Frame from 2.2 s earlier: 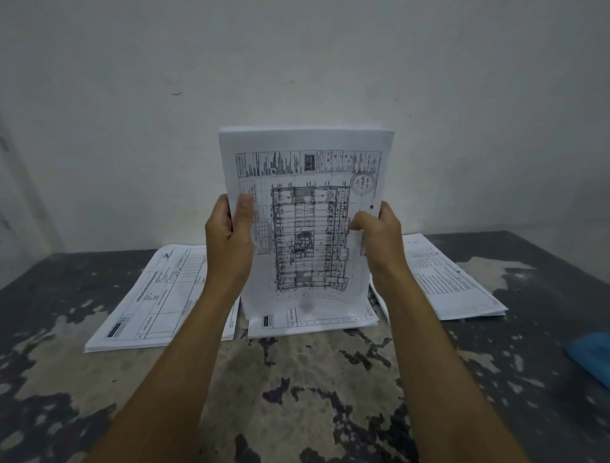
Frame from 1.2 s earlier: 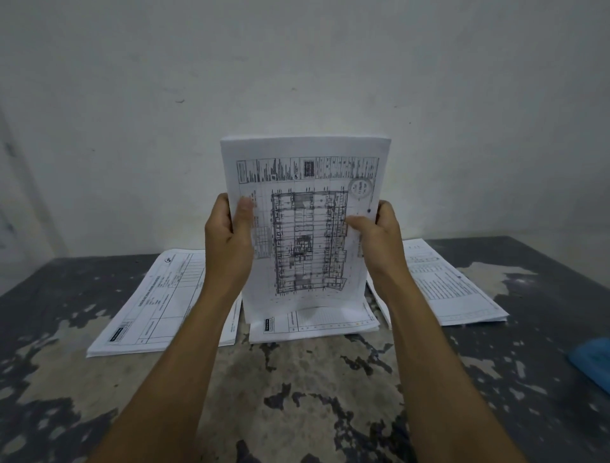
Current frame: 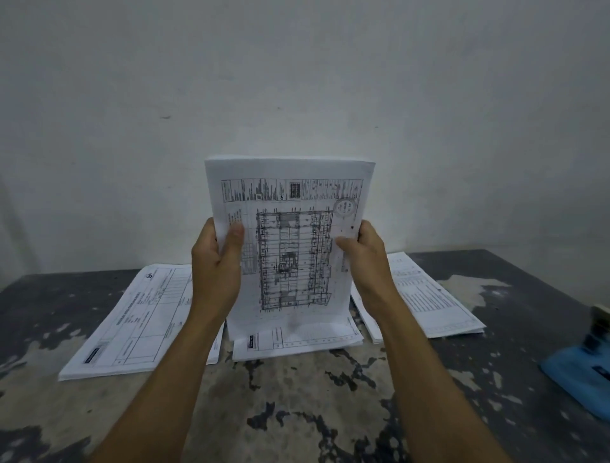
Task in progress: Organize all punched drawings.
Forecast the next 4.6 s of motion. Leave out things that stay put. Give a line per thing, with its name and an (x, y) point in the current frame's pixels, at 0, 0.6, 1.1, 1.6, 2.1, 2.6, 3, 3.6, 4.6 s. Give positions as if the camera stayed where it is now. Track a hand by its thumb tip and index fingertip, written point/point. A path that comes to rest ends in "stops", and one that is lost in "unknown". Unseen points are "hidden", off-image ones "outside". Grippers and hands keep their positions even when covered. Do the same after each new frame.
paper stack with floor plan drawing: (290, 246) (289, 246) (296, 247) (381, 264) (403, 278) (398, 297) (399, 298) (401, 298) (405, 254)
left hand: (238, 220)/(242, 214) (239, 226)/(223, 218) (240, 212)/(239, 222) (334, 227)/(334, 230) (362, 245)/(355, 250) (367, 265)/(356, 263) (373, 274)/(359, 264) (380, 274)/(362, 266) (372, 234)/(362, 227)
right hand: (341, 239)/(337, 227) (339, 238)/(336, 242) (350, 222)/(344, 223) (427, 243)/(424, 243) (446, 281)/(447, 281) (436, 290)/(438, 293) (434, 294)/(440, 293) (436, 293)/(440, 291) (439, 256)/(442, 242)

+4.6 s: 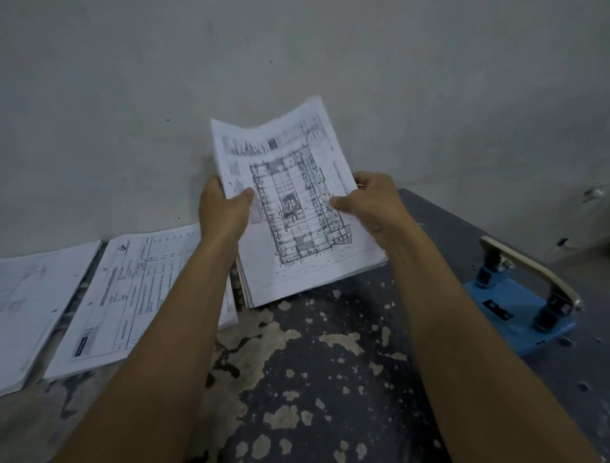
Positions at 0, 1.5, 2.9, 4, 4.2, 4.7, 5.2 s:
paper stack with floor plan drawing: (293, 205) (298, 173) (292, 175) (294, 158) (262, 182) (174, 246) (164, 284)
left hand: (251, 186)/(237, 179) (237, 141)/(234, 142) (228, 128)/(235, 130) (218, 105)/(224, 105) (186, 124)/(186, 137) (106, 209)/(109, 207) (125, 271)/(97, 258)
right hand: (330, 203)/(336, 185) (348, 181)/(350, 166) (353, 127)/(396, 81) (353, 129)/(355, 130) (318, 141)/(323, 143) (216, 217)/(221, 206) (203, 260)/(202, 261)

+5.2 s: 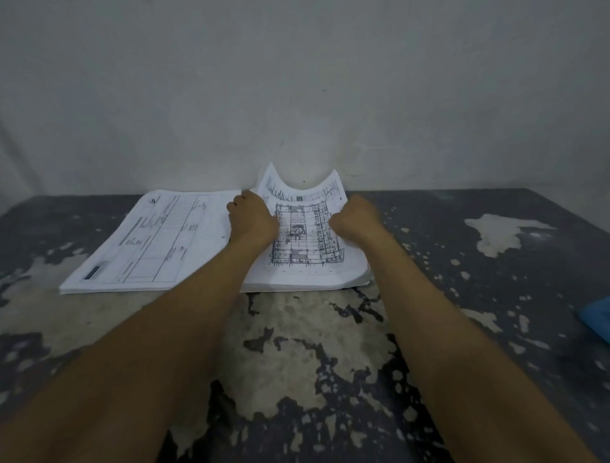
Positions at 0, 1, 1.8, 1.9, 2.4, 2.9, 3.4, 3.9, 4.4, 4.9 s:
paper stack with floor plan drawing: (299, 234) (302, 234) (308, 236) (308, 236) (315, 235) (320, 238) (319, 238) (320, 200) (311, 143) (318, 141)
stack of printed list forms: (305, 288) (305, 288) (357, 281) (360, 281) hidden hidden hidden hidden hidden hidden
left hand: (269, 216)/(248, 201) (271, 218)/(252, 193) (279, 224)/(265, 199) (280, 224)/(265, 199) (279, 223)/(262, 197) (286, 218)/(270, 191) (283, 212)/(268, 195) (279, 174)/(257, 169) (259, 107)/(250, 105) (268, 89)/(250, 82)
right hand: (338, 219)/(335, 221) (332, 219)/(339, 199) (329, 223)/(335, 212) (328, 226)/(338, 210) (337, 226)/(341, 219) (344, 223)/(344, 215) (349, 224)/(348, 220) (346, 188)/(364, 144) (348, 142)/(358, 122) (358, 123)/(374, 107)

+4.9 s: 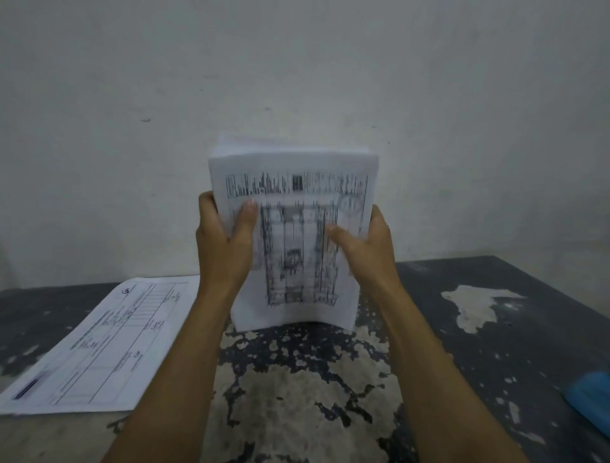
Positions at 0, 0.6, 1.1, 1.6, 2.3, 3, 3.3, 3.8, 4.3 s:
paper stack with floor plan drawing: (295, 239) (295, 244) (296, 240) (353, 223) (299, 247) (289, 243) (289, 243) (288, 243) (201, 266)
left hand: (249, 199)/(233, 192) (249, 211)/(238, 207) (256, 201)/(242, 192) (270, 210)/(256, 206) (243, 201)/(237, 195) (233, 211)/(238, 219) (232, 209)/(238, 214) (233, 216)/(237, 222) (158, 209)/(148, 225)
right hand: (330, 221)/(343, 206) (327, 230)/(343, 218) (331, 210)/(366, 156) (264, 217)/(258, 151) (342, 231)/(351, 212) (329, 247)/(356, 224) (334, 241)/(365, 217) (332, 244)/(332, 235) (252, 249)/(248, 253)

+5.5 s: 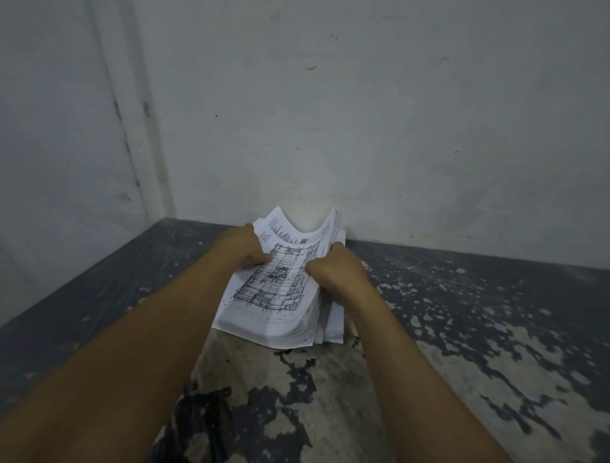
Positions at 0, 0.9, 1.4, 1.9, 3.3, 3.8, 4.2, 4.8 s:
paper stack with floor plan drawing: (281, 277) (297, 209) (317, 200) (319, 203) (317, 205) (314, 202) (307, 201) (312, 191)
stack of printed table forms: (332, 323) (231, 133) hidden hidden hidden hidden hidden hidden
left hand: (272, 257)/(248, 235) (258, 177)/(248, 181) (264, 148)/(260, 160) (265, 156)/(262, 162) (281, 169)/(274, 161) (275, 170)/(266, 164) (272, 169)/(261, 161) (249, 145)/(256, 138)
right hand: (310, 264)/(323, 255) (335, 213)/(351, 190) (361, 186)/(370, 183) (358, 193)/(368, 183) (374, 198)/(406, 181) (361, 205)/(371, 186) (350, 216)/(360, 197) (361, 187)/(363, 178)

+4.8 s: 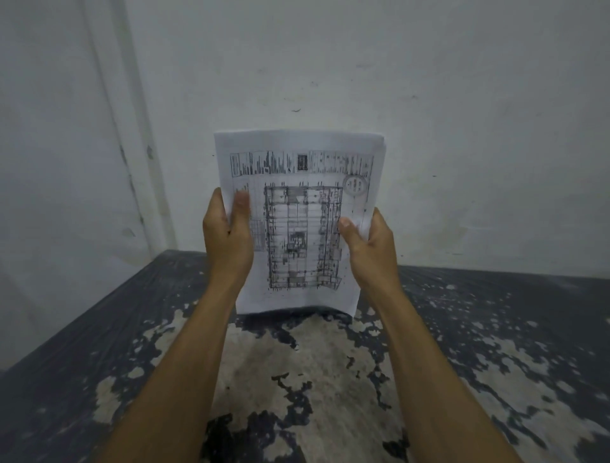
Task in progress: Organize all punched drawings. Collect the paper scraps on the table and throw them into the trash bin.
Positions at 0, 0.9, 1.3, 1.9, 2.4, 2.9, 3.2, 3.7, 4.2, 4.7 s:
paper stack with floor plan drawing: (298, 224) (312, 234) (340, 252) (367, 313) (369, 308) (396, 318) stops
left hand: (241, 187)/(246, 180) (249, 207)/(257, 220) (285, 201)/(287, 210) (323, 281)/(318, 288) (326, 274)/(308, 265) (433, 264)/(407, 269) outside outside outside outside
right hand: (344, 217)/(346, 208) (368, 230)/(364, 237) (393, 230)/(385, 233) (412, 300)/(423, 292) (414, 294)/(434, 278) (543, 311)/(545, 313) outside outside outside outside

